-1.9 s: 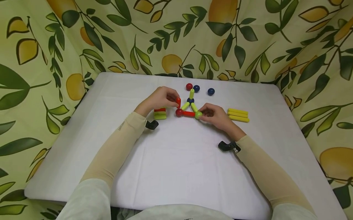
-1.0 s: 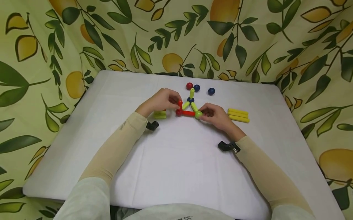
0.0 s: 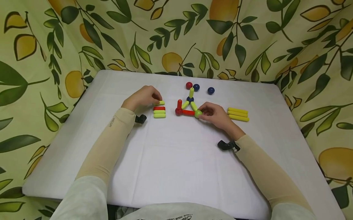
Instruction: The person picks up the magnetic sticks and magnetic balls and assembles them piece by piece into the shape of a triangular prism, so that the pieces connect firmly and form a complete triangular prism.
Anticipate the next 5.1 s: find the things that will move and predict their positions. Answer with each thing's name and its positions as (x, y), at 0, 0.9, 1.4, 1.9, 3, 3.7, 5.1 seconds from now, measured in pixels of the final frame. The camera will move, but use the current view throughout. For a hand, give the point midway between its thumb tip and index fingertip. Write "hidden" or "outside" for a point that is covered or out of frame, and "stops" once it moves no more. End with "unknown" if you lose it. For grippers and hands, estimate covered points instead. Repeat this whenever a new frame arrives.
short lime green magnetic stick: (160, 103) (172, 93) (197, 94) (201, 106) stops
left hand: (161, 102) (174, 93) (200, 94) (203, 106) (197, 70) (193, 77) (191, 79)

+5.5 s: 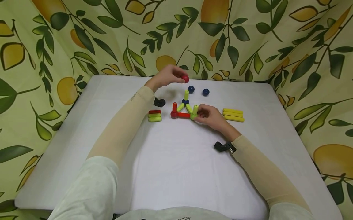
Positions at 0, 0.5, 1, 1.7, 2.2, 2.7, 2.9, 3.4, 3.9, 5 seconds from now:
red magnetic ball: (185, 79) (187, 82) (188, 86) stops
left hand: (188, 77) (189, 81) (189, 85) (189, 86) (177, 99) (177, 115) stops

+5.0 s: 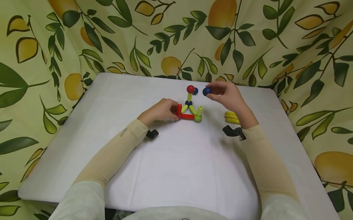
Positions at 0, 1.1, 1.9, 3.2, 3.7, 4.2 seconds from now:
blue magnetic ball: (207, 92) (202, 104) stops
blue magnetic ball: (196, 92) (196, 92) (196, 92) (197, 92) (200, 85) (197, 79)
right hand: (210, 91) (204, 104) (207, 86) (198, 91) (202, 84) (199, 78)

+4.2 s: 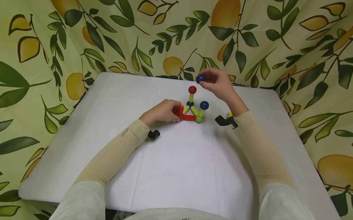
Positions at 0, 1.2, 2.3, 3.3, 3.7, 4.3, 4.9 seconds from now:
blue magnetic ball: (200, 79) (181, 103) stops
right hand: (201, 78) (183, 104) (229, 73) (241, 110) (241, 112) (236, 111) (236, 112)

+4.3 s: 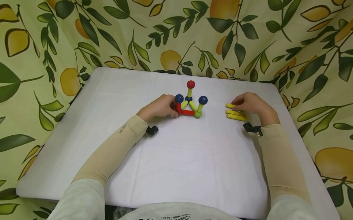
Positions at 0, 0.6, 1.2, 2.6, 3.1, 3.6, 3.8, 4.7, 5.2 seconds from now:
long yellow magnetic stick: (234, 107) (234, 107) (234, 104) (192, 100) (191, 106) stops
left hand: (181, 112) (180, 112) (180, 112) (181, 112) (180, 112) (181, 112) (181, 112) (159, 105) (160, 105)
right hand: (235, 106) (235, 107) (235, 103) (192, 99) (191, 106) (191, 106) (191, 106) (211, 102) (205, 111)

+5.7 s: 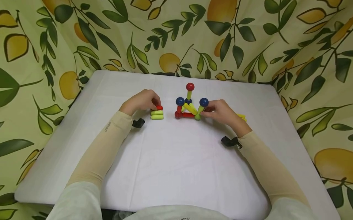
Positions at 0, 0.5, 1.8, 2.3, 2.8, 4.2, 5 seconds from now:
short red magnetic stick: (179, 109) (179, 109) (179, 109) (179, 109) (179, 109) (181, 99) (182, 97)
short lime green magnetic stick: (201, 109) (201, 109) (201, 109) (201, 109) (201, 109) (191, 114) (183, 112)
red magnetic ball: (190, 87) (190, 87) (190, 87) (190, 87) (190, 87) (205, 93) (204, 97)
blue magnetic ball: (204, 102) (204, 102) (204, 102) (204, 102) (204, 102) (194, 107) (186, 106)
blue magnetic ball: (180, 101) (180, 101) (180, 101) (180, 101) (180, 101) (183, 91) (185, 89)
long yellow magnetic stick: (190, 109) (190, 109) (190, 109) (190, 109) (190, 109) (185, 105) (182, 100)
short red magnetic stick: (158, 108) (162, 100) (192, 100) (192, 102) (191, 101) (188, 99) (185, 96)
left hand: (159, 108) (163, 100) (196, 101) (195, 102) unknown
right hand: (203, 114) (203, 114) (203, 113) (202, 113) (202, 114) (194, 120) (198, 120)

